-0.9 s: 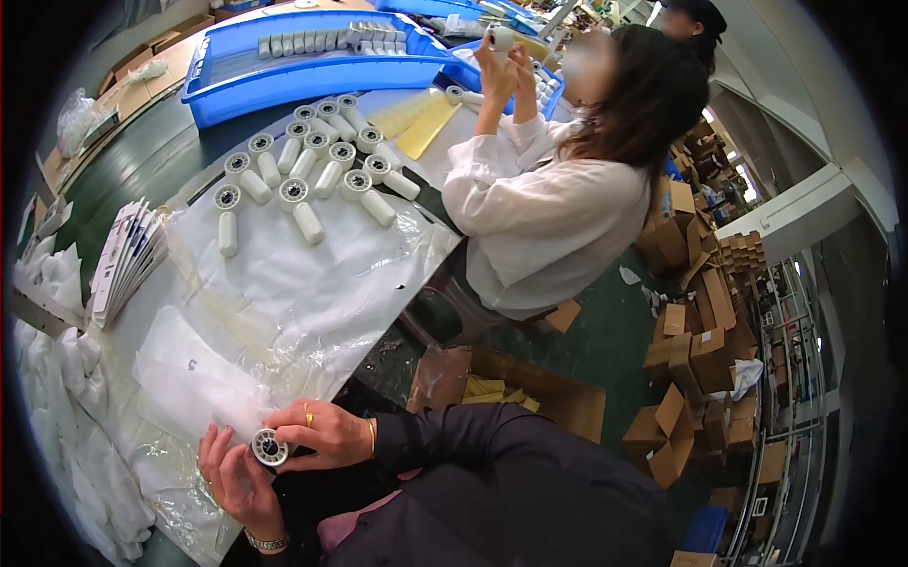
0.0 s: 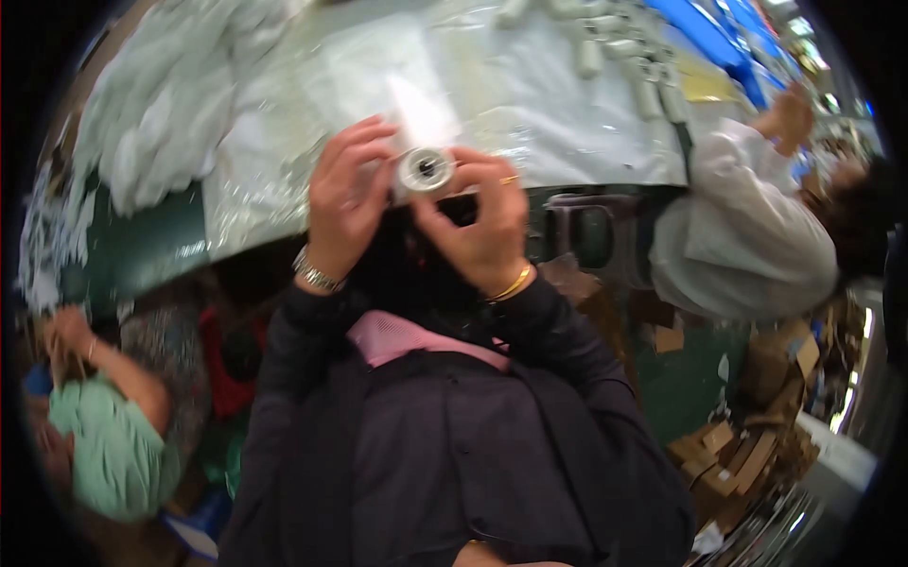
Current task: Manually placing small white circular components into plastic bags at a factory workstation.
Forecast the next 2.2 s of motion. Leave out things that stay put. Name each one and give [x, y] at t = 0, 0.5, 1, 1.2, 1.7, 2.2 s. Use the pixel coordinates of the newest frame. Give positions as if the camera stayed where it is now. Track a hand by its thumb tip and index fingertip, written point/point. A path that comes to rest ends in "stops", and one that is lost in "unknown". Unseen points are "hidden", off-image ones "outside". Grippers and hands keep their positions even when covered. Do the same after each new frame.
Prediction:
small white handheld fan: [424, 169] [401, 176] [392, 172] [386, 152] [395, 121] [408, 107]
translucent white plastic bag: [423, 120] [399, 143] [409, 145] [405, 150] [408, 139] [401, 132]
left hand: [386, 159]/[391, 148] [383, 174]/[383, 164] [408, 191]/[387, 145] [405, 168]/[370, 119] [371, 173]/[367, 128] [374, 189]/[358, 139]
right hand: [422, 191]/[451, 180] [418, 197]/[435, 174] [434, 179]/[441, 173] [430, 187]/[440, 176] [452, 189]/[460, 165] [431, 139]/[440, 100]

